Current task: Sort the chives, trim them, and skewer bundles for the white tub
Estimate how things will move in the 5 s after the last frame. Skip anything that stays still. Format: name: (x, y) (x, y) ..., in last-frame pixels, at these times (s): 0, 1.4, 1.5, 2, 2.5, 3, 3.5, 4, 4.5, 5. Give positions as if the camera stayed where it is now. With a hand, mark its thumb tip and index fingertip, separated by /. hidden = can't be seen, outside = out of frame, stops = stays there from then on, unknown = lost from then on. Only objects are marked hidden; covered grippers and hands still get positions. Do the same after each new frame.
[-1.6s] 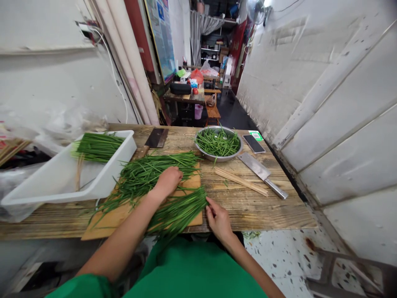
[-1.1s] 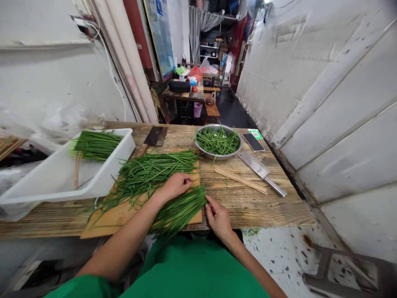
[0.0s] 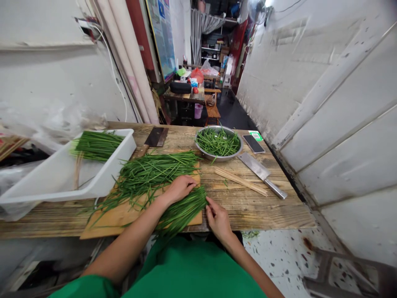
left hand: (197, 186)/(199, 188) (195, 183)/(195, 187) (196, 184)/(196, 187) (197, 187)/(200, 190) (184, 175)/(186, 175) (189, 178)/(192, 178) (192, 178)/(193, 178) (195, 184)/(198, 183) (193, 185)/(197, 184) (194, 188)/(199, 188)

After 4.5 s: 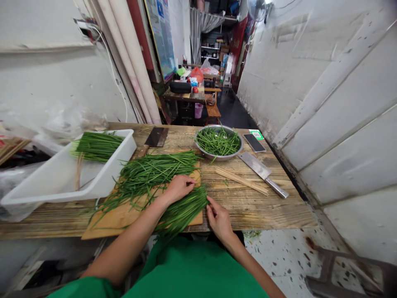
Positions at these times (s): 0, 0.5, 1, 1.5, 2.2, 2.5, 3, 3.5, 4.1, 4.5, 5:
left hand: (193, 185)/(197, 184) (194, 188)/(199, 188) (188, 177)/(189, 177) (197, 183)/(198, 184) (197, 184)/(197, 186) (197, 187)/(199, 190) (178, 171)/(177, 172) (184, 177)/(187, 178) (191, 179)/(194, 182) (193, 183)/(196, 186) (195, 183)/(198, 184)

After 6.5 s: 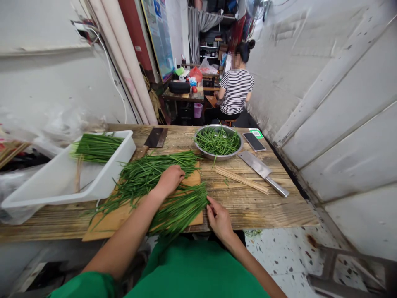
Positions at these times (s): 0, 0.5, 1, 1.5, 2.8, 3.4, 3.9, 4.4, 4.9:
left hand: (184, 178)/(184, 179) (184, 179)/(184, 181) (194, 183)/(196, 184) (197, 183)/(198, 185) (184, 176)/(184, 178) (192, 181)/(195, 181) (195, 182)/(196, 184) stops

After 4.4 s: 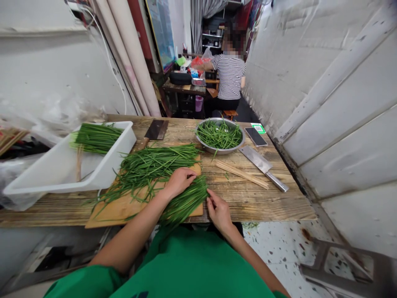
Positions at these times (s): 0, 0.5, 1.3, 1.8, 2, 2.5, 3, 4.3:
left hand: (195, 176)/(198, 177) (196, 177)/(199, 178) (196, 177)/(197, 177) (196, 179)/(194, 185) (196, 181)/(193, 186) (181, 168)/(182, 168) (185, 167)/(185, 168) (193, 174)/(196, 173)
right hand: (209, 200)/(206, 190) (210, 200)/(206, 190) (208, 199)/(208, 200) (206, 199)/(204, 199) (206, 198)/(204, 198) (206, 199)/(207, 198) (207, 201)/(206, 200) (207, 199)/(204, 196)

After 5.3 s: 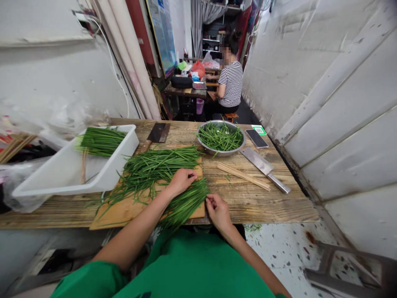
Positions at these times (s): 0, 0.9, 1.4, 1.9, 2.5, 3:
left hand: (197, 177)/(198, 180) (194, 171)/(194, 173) (195, 177)/(196, 178) (196, 178)/(197, 178) (197, 181)/(200, 181) (199, 190)/(200, 183)

